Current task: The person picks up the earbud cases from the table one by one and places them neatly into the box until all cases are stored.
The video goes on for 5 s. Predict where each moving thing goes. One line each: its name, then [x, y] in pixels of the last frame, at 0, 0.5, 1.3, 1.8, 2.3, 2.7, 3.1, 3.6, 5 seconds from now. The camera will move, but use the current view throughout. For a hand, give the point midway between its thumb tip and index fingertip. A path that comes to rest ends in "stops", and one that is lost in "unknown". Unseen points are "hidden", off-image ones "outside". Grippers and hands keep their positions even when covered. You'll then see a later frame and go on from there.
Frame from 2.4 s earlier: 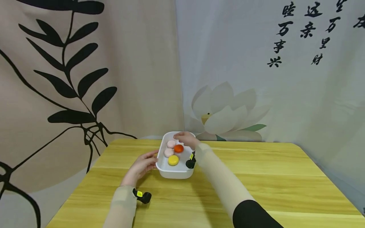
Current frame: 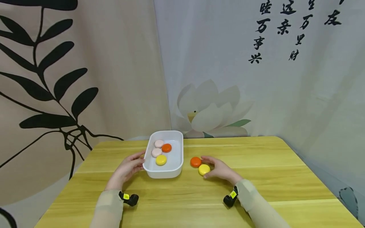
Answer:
yellow round earbud case: [204, 170] [205, 167] [206, 165] [208, 163] [209, 157] [209, 155] [209, 153] [209, 150] [208, 144]
right hand: [198, 166] [199, 168] [200, 165] [202, 162] [203, 157] [203, 155] [203, 153] [203, 150] [202, 144]

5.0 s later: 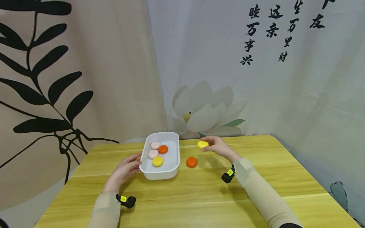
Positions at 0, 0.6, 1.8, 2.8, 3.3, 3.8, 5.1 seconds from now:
yellow round earbud case: [203, 144] [203, 142] [199, 137] [191, 132] [187, 129] [184, 128] [175, 126]
right hand: [197, 144] [197, 142] [194, 138] [186, 132] [182, 130] [179, 128] [170, 126]

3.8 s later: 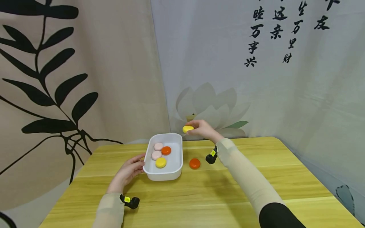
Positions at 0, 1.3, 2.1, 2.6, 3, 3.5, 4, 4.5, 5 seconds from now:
yellow round earbud case: [188, 129] [179, 127] [175, 126] [175, 128] [175, 132] [176, 136] [177, 138] [178, 139] [176, 152]
right hand: [183, 129] [174, 127] [170, 127] [170, 129] [170, 132] [170, 136] [172, 139] [173, 140] [174, 137]

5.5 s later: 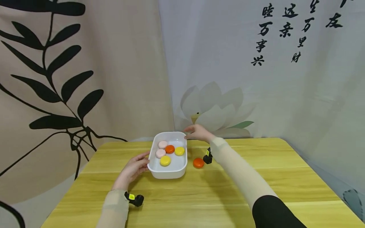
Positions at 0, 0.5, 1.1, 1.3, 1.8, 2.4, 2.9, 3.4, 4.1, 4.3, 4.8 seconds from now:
orange round earbud case: [198, 163] [198, 163] [198, 163] [198, 163] [198, 163] [199, 163] [199, 162] [201, 157] [201, 154] [201, 154] [204, 148]
right hand: [181, 134] [191, 142] [191, 156] [191, 158] [191, 163] [191, 164] [192, 162] [194, 158] [195, 154] [195, 154] [197, 149]

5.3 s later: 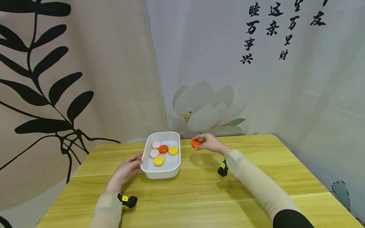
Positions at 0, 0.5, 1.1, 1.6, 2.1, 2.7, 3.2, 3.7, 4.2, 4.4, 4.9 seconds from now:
orange round earbud case: [196, 144] [195, 142] [192, 140] [188, 138] [185, 137] [178, 137] [174, 139] [170, 142] [170, 146] stops
right hand: [190, 145] [188, 142] [185, 141] [181, 140] [179, 138] [172, 139] [168, 140] [164, 143] [163, 148] stops

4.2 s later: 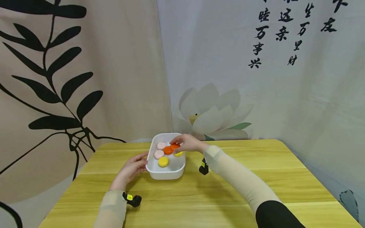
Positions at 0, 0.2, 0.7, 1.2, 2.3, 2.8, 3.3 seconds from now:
orange round earbud case: [175, 147] [175, 148] [175, 148] [173, 149] [172, 151] [173, 163] [173, 163]

